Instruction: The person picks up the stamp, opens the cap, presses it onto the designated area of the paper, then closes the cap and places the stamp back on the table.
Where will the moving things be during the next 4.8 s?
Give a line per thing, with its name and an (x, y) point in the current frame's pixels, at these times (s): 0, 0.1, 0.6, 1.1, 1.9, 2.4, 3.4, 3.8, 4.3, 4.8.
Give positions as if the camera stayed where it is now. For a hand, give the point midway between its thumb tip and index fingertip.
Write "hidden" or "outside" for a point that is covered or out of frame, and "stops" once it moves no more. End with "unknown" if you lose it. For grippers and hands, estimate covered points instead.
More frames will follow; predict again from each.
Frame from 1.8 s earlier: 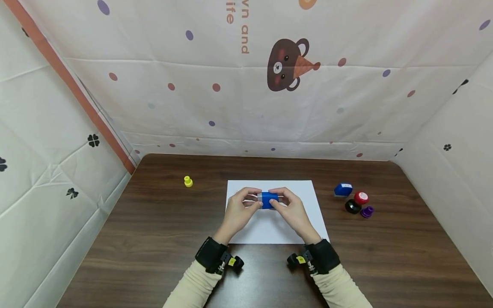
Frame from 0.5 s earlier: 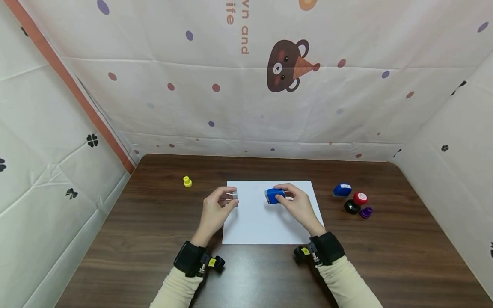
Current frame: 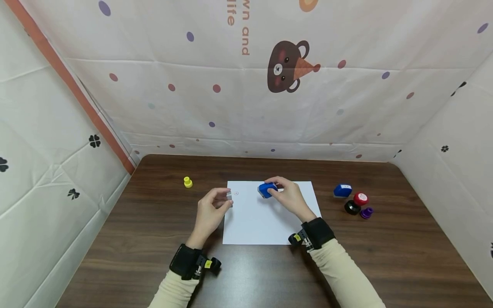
blue rectangular stamp: (267, 190) (266, 189) (258, 188) (252, 189) (247, 190) stops
right hand: (269, 187) (266, 187) (258, 185) (250, 188) (246, 189) stops

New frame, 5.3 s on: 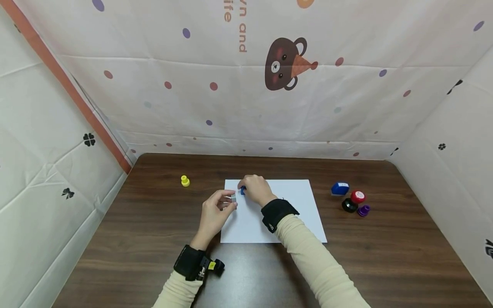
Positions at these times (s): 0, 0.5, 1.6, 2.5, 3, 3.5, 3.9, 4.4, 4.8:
blue rectangular stamp: (243, 190) (244, 190) (244, 189) (257, 188) (261, 199) (261, 202) stops
clear plastic stamp cap: (233, 198) (234, 199) (232, 197) (235, 196) (243, 200) (249, 201) stops
left hand: (236, 200) (237, 200) (235, 198) (238, 197) (246, 200) (251, 202) (252, 203) stops
right hand: (242, 189) (243, 188) (242, 188) (259, 184) (264, 196) (263, 200) (262, 201) stops

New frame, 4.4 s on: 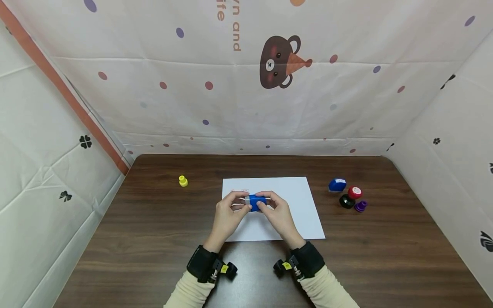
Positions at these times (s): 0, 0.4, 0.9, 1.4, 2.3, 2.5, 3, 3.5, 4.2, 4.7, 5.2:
blue rectangular stamp: (257, 203) (257, 204) (256, 208) (256, 206) (228, 194) (220, 188) (208, 181) (205, 177) stops
clear plastic stamp cap: (247, 202) (247, 203) (251, 215) (242, 210) (229, 200) (222, 194) (210, 187) (207, 182) stops
left hand: (250, 202) (251, 203) (254, 205) (254, 205) (226, 195) (218, 190) (205, 182) (201, 178) (201, 176) (205, 175) (212, 188)
right hand: (258, 200) (258, 202) (255, 206) (253, 206) (265, 209) (269, 210) (277, 214) (280, 217) (285, 217) (300, 212) (334, 206)

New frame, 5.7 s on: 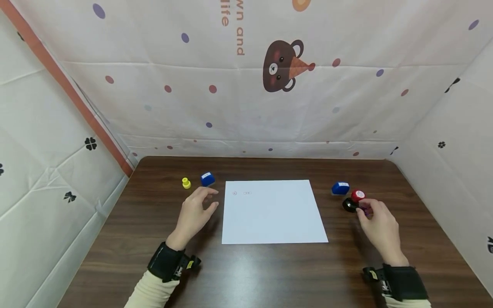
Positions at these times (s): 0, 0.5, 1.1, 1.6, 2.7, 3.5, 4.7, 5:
small purple stamp: (365, 210) (366, 209) (368, 208) (368, 207) (334, 197) (291, 195) (265, 201) (264, 201)
round purple stamp cap: (362, 212) (362, 212) (362, 210) (363, 210) (329, 197) (285, 195) (258, 201) (258, 202)
left hand: (217, 200) (216, 205) (216, 205) (215, 204) (230, 207) (257, 205) (261, 203) (261, 204)
right hand: (365, 209) (373, 208) (370, 208) (372, 209) (338, 199) (294, 197) (266, 203) (266, 203)

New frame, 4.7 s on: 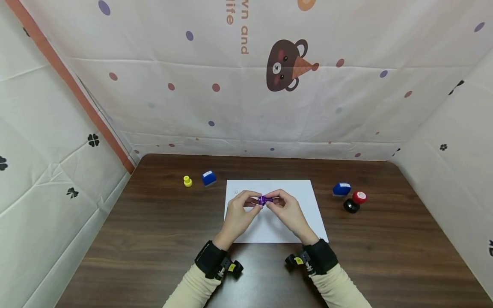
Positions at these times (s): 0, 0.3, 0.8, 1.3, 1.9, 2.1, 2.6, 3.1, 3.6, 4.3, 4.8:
small purple stamp: (267, 200) (266, 200) (265, 203) (264, 205) (278, 198) (279, 197) (274, 193) (272, 188) (269, 187) (266, 188) (265, 188)
round purple stamp cap: (260, 200) (259, 201) (258, 203) (257, 205) (243, 198) (243, 199) (239, 199) stops
left hand: (263, 202) (262, 203) (261, 204) (260, 207) (246, 200) (246, 201) (241, 201) (237, 199) stops
right hand: (268, 202) (267, 203) (267, 204) (266, 206) (281, 200) (281, 199) (277, 195) (273, 189) (269, 189) (266, 189) (265, 190)

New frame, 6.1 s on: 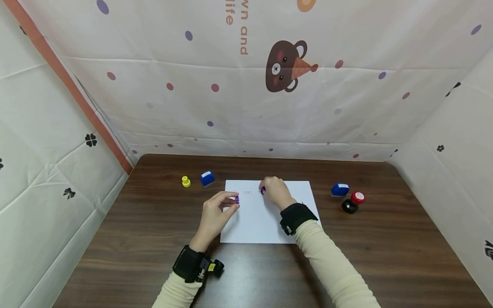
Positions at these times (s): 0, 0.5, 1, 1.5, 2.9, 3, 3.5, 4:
small purple stamp: (263, 190) (263, 189) (263, 190) (263, 190) (269, 183) (270, 183) (272, 188) (262, 200)
round purple stamp cap: hidden (236, 201) (236, 200) (234, 201) (236, 199) (236, 199) (244, 199) (253, 200)
right hand: (264, 190) (264, 190) (264, 190) (264, 190) (269, 184) (270, 184) (273, 190) (264, 200)

